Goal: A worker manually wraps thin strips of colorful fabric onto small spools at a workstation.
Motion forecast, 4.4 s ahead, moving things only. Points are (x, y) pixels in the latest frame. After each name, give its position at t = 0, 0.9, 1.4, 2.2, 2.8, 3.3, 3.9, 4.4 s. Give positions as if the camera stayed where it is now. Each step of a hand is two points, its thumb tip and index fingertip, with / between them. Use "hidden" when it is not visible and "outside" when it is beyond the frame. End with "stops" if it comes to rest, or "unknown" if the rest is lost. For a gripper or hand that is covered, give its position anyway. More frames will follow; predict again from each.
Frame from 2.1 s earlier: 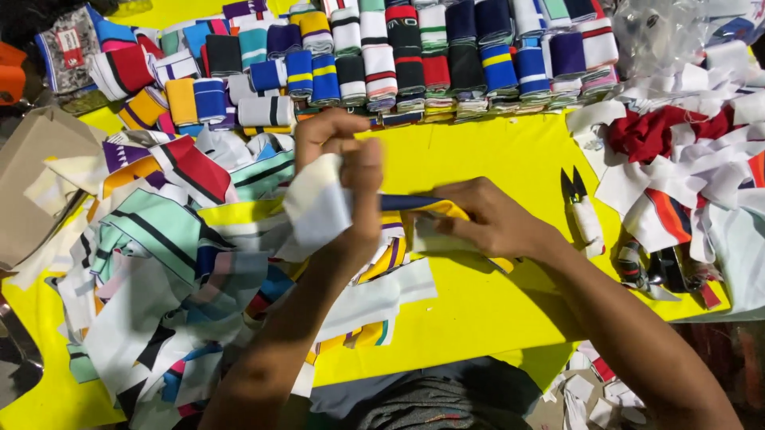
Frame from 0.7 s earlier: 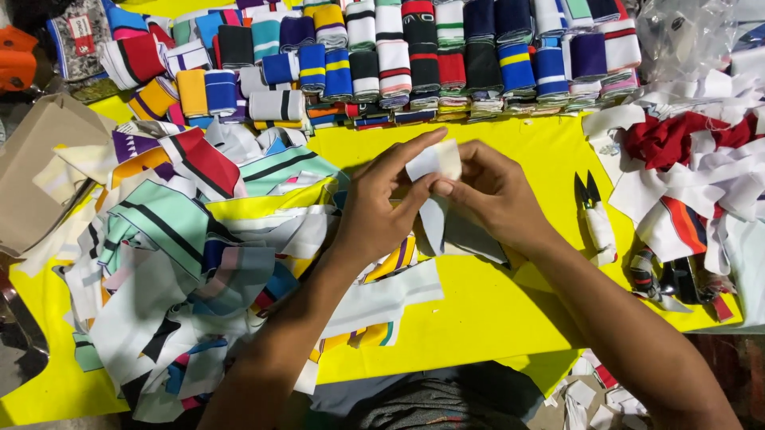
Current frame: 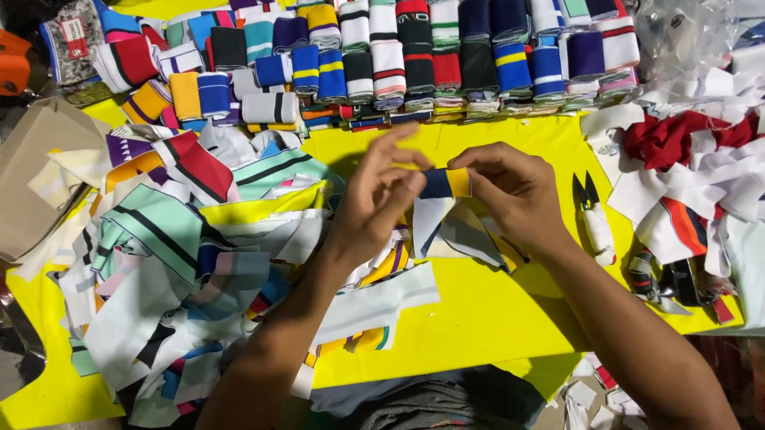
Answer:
navy and yellow fabric strip: (443, 185) (436, 184) (434, 180) (435, 182) (431, 173) (472, 153) (507, 133) (433, 165)
left hand: (410, 182)/(411, 128) (430, 188)/(431, 174) (427, 189)/(427, 174) (396, 175)/(419, 163) (425, 187)/(421, 156) (452, 209)/(468, 191) (417, 222)/(449, 201) (415, 187)/(417, 161)
right hand: (466, 171)/(454, 155) (451, 184)/(441, 172) (452, 189)/(442, 171) (466, 174)/(450, 165) (442, 189)/(440, 161) (509, 157)/(518, 141) (526, 139)/(541, 126) (447, 174)/(451, 162)

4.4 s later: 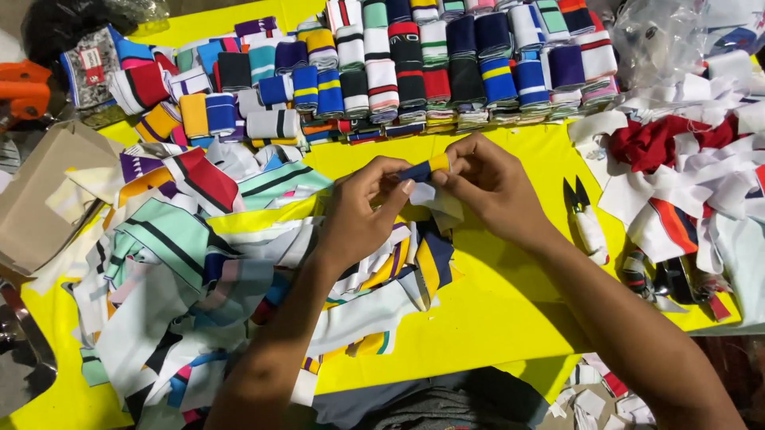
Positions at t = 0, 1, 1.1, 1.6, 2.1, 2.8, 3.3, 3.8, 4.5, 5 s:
navy and yellow fabric strip: (424, 171) (414, 184) (417, 180) (426, 181) (426, 184) (416, 182) (423, 179) (428, 182) (427, 181) (477, 123)
left hand: (408, 192)/(409, 168) (417, 191)/(413, 180) (417, 186)/(410, 177) (423, 194)/(415, 180) (386, 177)/(396, 153) (423, 195)/(409, 175) (414, 191)/(409, 177) (414, 194)/(412, 176) (415, 191)/(414, 175) (444, 214)/(420, 228)
right hand: (438, 179)/(441, 168) (437, 191)/(425, 175) (436, 195)/(425, 166) (439, 189)/(429, 174) (460, 191)/(435, 171) (433, 199)/(421, 178) (437, 199)/(424, 182) (442, 194)/(432, 177) (438, 192)/(426, 166) (478, 131)/(486, 112)

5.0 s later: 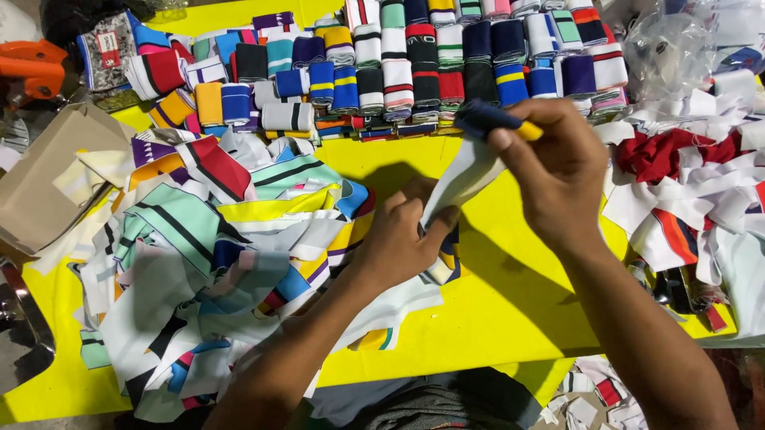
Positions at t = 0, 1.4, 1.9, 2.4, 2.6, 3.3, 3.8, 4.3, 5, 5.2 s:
navy and yellow fabric strip: (493, 125) (434, 181) (439, 179) (445, 180) (435, 191) (429, 188) stops
left hand: (454, 214)/(428, 227) (445, 200)/(419, 139) (428, 187)/(432, 172) (429, 194)/(433, 175) (409, 185)/(423, 174) (425, 199)/(421, 180) (420, 194)/(420, 178) (410, 191)/(419, 177) (429, 197)/(422, 172) (425, 194)/(425, 178)
right hand: (494, 133)/(503, 115) (450, 179)/(433, 157) (446, 194)/(439, 169) (459, 189)/(448, 172) (461, 192)/(445, 179) (441, 198)/(435, 183) (445, 194)/(439, 181) (457, 187)/(443, 176) (448, 198)/(442, 182) (446, 199)/(438, 183)

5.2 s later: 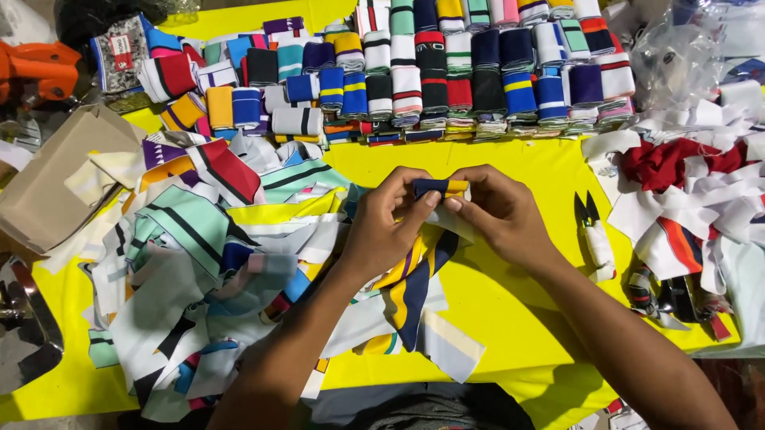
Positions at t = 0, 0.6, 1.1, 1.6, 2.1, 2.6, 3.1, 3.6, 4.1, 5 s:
left hand: (434, 198)/(433, 182) (434, 193)/(435, 179) (425, 198)/(432, 184) (434, 195)/(429, 175) (449, 202)/(428, 161) (433, 202)/(427, 171) (432, 205)/(430, 187) (427, 199)/(425, 180) (419, 199)/(426, 180) (429, 202)/(428, 186)
right hand: (453, 203)/(446, 187) (459, 200)/(452, 185) (462, 197)/(454, 182) (464, 186)/(450, 164) (446, 199)/(427, 185) (457, 187)/(437, 175) (453, 198)/(439, 183) (452, 202)/(443, 184) (461, 197)/(448, 186) (446, 196)/(439, 184)

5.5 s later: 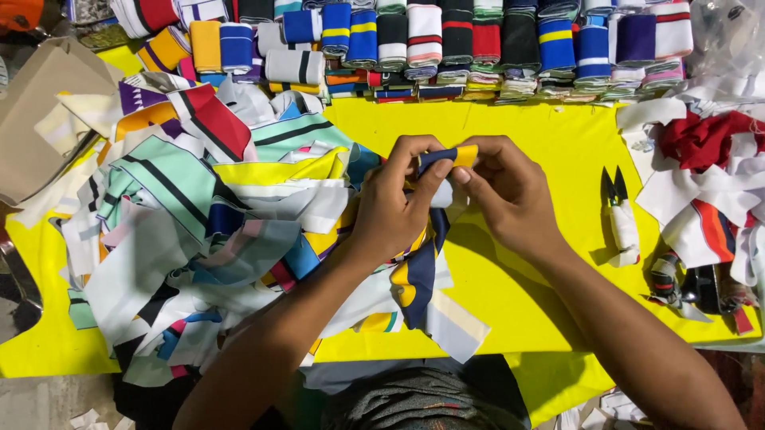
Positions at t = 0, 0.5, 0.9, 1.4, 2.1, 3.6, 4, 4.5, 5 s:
left hand: (442, 166)/(444, 151) (439, 170)/(445, 148) (448, 174)/(454, 147) (464, 188)/(451, 121) (449, 173)/(445, 146) (446, 175)/(441, 167) (446, 171)/(441, 147) stops
right hand: (461, 171)/(457, 150) (469, 166)/(464, 147) (497, 172)/(474, 141) (464, 176)/(456, 157) (470, 165)/(460, 151) (474, 161)/(464, 150) (472, 168)/(463, 155) (469, 169)/(463, 157) (469, 171)/(463, 150)

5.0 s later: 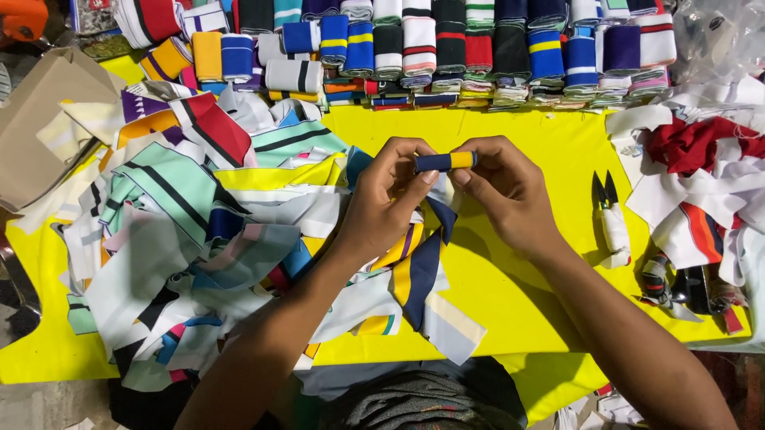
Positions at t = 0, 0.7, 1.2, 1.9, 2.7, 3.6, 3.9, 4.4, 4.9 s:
navy and yellow fabric strip: (445, 162) (439, 164) (432, 166) (520, 126) (583, 92) (479, 151) (439, 175) (438, 172) (437, 180)
left hand: (433, 178)/(432, 154) (439, 180)/(431, 145) (430, 172)/(433, 155) (487, 233)/(485, 217) (457, 215)/(453, 211) (454, 198)/(439, 125) (432, 184)/(434, 162) (434, 182)/(430, 162) (436, 187)/(432, 156)
right hand: (461, 176)/(455, 157) (456, 179)/(450, 162) (457, 171)/(444, 152) (553, 132)/(565, 121) (615, 96)/(626, 91) (499, 151)/(504, 139) (460, 179)/(457, 167) (459, 183)/(452, 165) (462, 183)/(451, 166)

